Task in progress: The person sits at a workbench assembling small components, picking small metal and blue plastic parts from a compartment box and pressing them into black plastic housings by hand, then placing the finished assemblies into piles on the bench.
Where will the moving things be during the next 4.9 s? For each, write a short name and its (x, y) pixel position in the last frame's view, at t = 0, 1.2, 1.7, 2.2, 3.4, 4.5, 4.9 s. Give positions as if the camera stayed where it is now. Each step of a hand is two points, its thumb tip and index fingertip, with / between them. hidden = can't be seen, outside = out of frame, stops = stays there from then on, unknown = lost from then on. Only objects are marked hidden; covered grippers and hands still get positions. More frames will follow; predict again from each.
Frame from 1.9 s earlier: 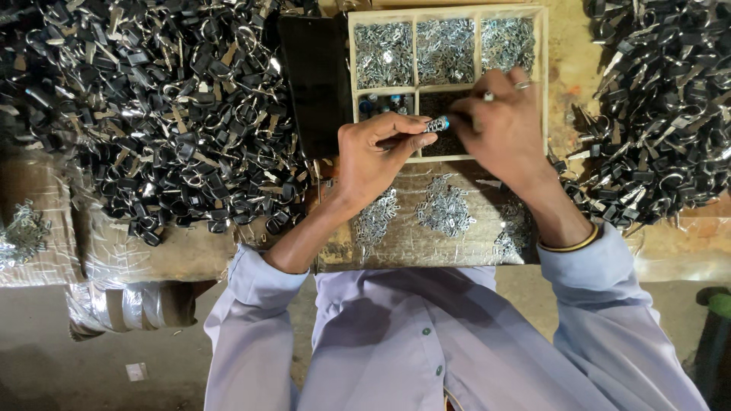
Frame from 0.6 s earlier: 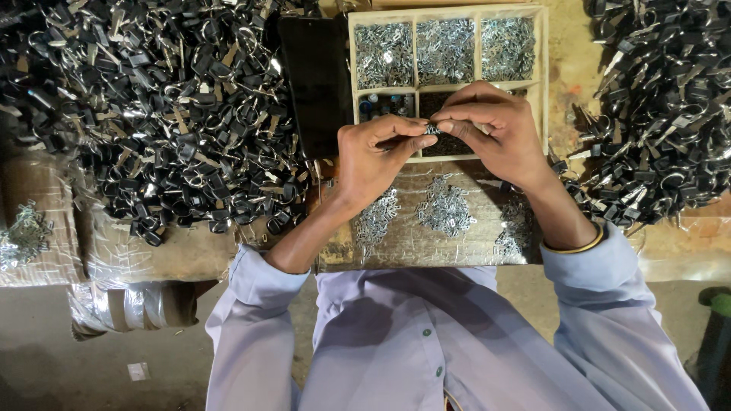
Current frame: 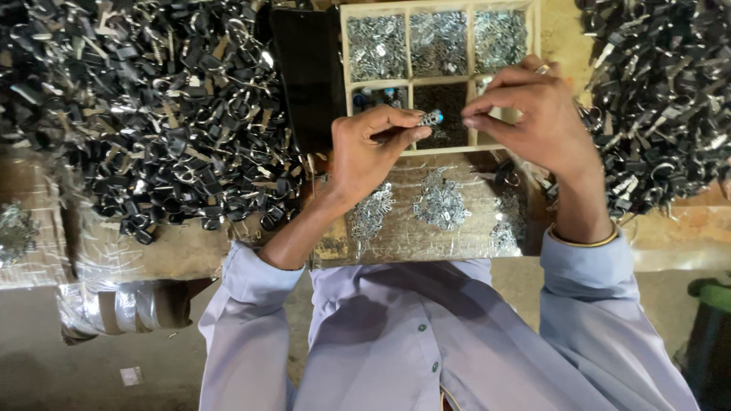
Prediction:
metal lock cylinder with blue cap: (431, 119) (410, 260) (412, 254) (416, 253) (422, 257) (439, 273) (415, 259)
left hand: (419, 129)/(418, 119) (405, 272)/(400, 255) (409, 266)/(402, 250) (412, 263)/(406, 252) (420, 269)/(412, 257) (431, 282)/(427, 272) (413, 273)/(404, 260)
right hand: (464, 125)/(468, 115) (448, 268)/(468, 231) (446, 266)/(446, 256) (427, 259)/(434, 246) (448, 262)/(456, 240) (459, 271)/(462, 260) (455, 270)/(469, 243)

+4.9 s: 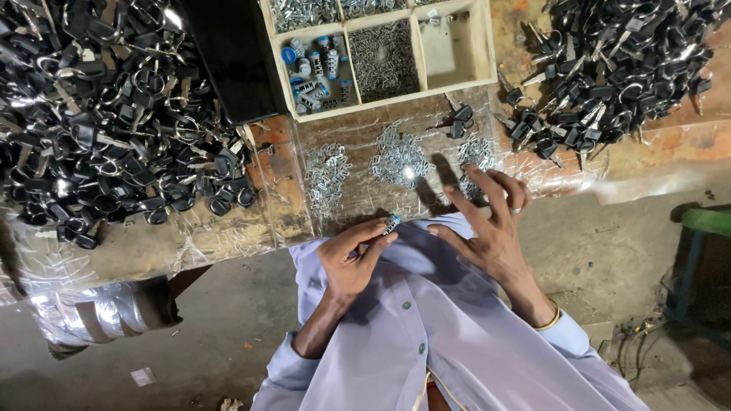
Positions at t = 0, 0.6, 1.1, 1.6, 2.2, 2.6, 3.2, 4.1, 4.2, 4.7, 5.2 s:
metal lock cylinder with blue cap: (391, 224) (393, 219) (396, 220) (394, 221) (386, 217) (389, 218) (352, 220) (370, 219) (378, 218) (382, 216) (386, 215)
left hand: (391, 238)/(380, 226) (391, 231)/(380, 219) (390, 232)/(386, 222) (391, 234)/(382, 222) (385, 231)/(375, 218) (386, 231)/(377, 220) (352, 232)/(341, 221) (371, 232)/(360, 218) (377, 232)/(366, 218) (383, 229)/(372, 214) (379, 232)/(376, 217)
right hand: (432, 229)/(442, 199) (413, 226)/(414, 220) (409, 233)/(408, 223) (437, 214)/(453, 177) (412, 230)/(411, 224) (399, 227)/(408, 219) (371, 207)/(366, 178) (408, 225)/(402, 207) (419, 213)/(409, 198) (402, 219)/(397, 209) (395, 226)/(398, 207)

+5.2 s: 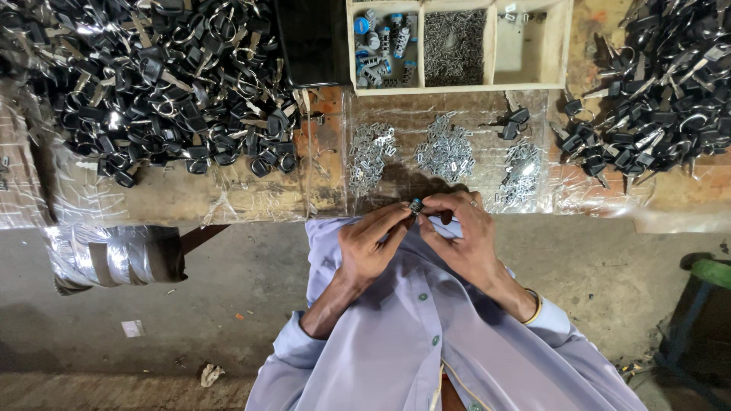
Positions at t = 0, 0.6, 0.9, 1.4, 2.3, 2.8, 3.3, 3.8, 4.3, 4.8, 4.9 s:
black-headed keys on a ring: (514, 121) (514, 121) (514, 121) (514, 121) (523, 123) (474, 197) (457, 208) hidden hidden hidden hidden
black-headed keys on a ring: hidden hidden hidden hidden hidden hidden hidden hidden (574, 135) (547, 132) (511, 115)
left hand: (404, 224)/(405, 208) (410, 225)/(404, 210) (411, 224)/(403, 208) (407, 224)/(408, 211) (416, 220)/(418, 205) (411, 206)/(414, 192) (417, 215)/(416, 202) (429, 228)/(417, 205) (409, 185)/(403, 170) (393, 49)/(398, 22) (390, 46)/(401, 17)
right hand: (422, 221)/(430, 201) (480, 222)/(495, 211) (449, 234)/(451, 228) (425, 228)/(431, 218) (509, 140)/(524, 120) (453, 205)/(451, 186) (433, 214)/(430, 199) (698, 103)/(699, 113) (570, 143)/(580, 129) (538, 129)/(551, 129) (508, 126)/(522, 113)

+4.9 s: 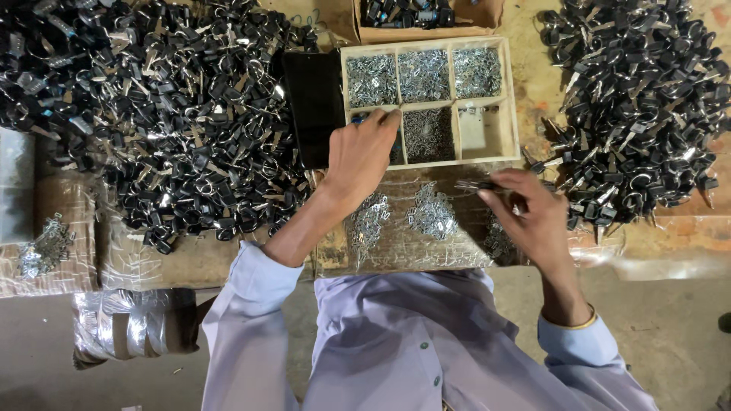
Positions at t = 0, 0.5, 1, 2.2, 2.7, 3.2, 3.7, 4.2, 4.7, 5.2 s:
metal lock cylinder with blue cap: hidden (413, 140) (420, 141) (419, 153) (419, 155) (418, 155) (417, 157) (419, 158) (425, 147) (420, 151)
left hand: (385, 136)/(392, 116) (414, 138)/(411, 122) (416, 152)/(414, 131) (420, 160)/(415, 143) (419, 161)/(414, 147) (418, 160)/(414, 147) (419, 162)/(413, 149) (420, 163)/(415, 149) (415, 159)/(416, 142) (413, 160)/(412, 141)
right hand: (490, 193)/(501, 183) (460, 163)/(460, 155) (441, 138)/(442, 129) (431, 150)/(427, 141) (431, 154)/(426, 146) (429, 153)/(423, 147) (427, 157)/(421, 149) (428, 157)/(421, 152) (442, 147)/(441, 138) (432, 141)/(432, 135)

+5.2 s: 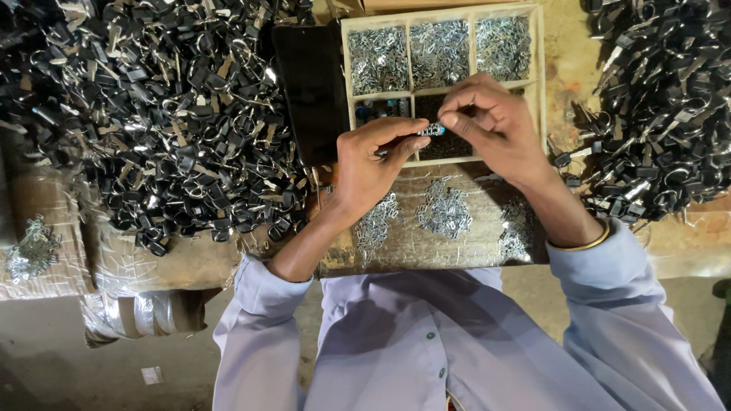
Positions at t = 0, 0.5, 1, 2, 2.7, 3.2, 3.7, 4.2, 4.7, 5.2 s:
metal lock cylinder with blue cap: (432, 130) (428, 130) (428, 132) (431, 128) (434, 129) (431, 124) (404, 236) (416, 269) (413, 257) (422, 255)
left hand: (423, 141)/(423, 119) (422, 142)/(417, 125) (422, 141)/(417, 127) (421, 141)/(418, 127) (424, 141)/(421, 127) (423, 136)/(418, 123) (397, 247)/(390, 238) (411, 280)/(404, 271) (408, 267)/(405, 257) (411, 267)/(410, 257)
right hand: (444, 119)/(445, 112) (442, 125)/(435, 119) (443, 130)/(432, 120) (444, 116)/(446, 109) (447, 122)/(445, 109) (498, 181)/(499, 167) (474, 265)/(487, 240) (468, 283)/(464, 269) (445, 265)/(443, 254) (430, 265)/(432, 251)

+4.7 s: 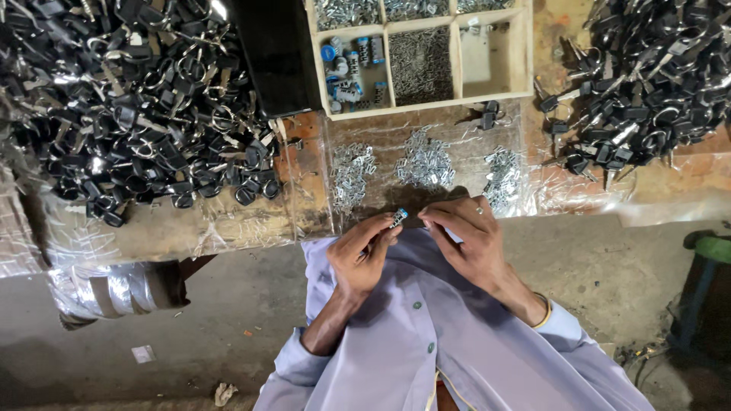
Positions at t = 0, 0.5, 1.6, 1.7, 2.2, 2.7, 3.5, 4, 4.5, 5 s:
metal lock cylinder with blue cap: (396, 219) (405, 216) (403, 223) (404, 221) (408, 222) (375, 222) (392, 217) (376, 218) (389, 222) (401, 218)
left hand: (391, 229)/(387, 219) (394, 229)/(393, 219) (401, 234)/(392, 221) (402, 233)/(393, 220) (404, 234)/(399, 223) (375, 234)/(365, 223) (389, 230)/(381, 219) (375, 231)/(365, 221) (386, 232)/(377, 221) (393, 233)/(389, 222)
right hand: (429, 225)/(427, 214) (414, 225)/(415, 211) (425, 235)/(425, 226) (420, 231)/(420, 222) (419, 232)/(422, 225) (392, 229)/(398, 198) (405, 224)/(409, 215) (396, 195)/(398, 167) (426, 235)/(426, 228) (410, 230)/(413, 217)

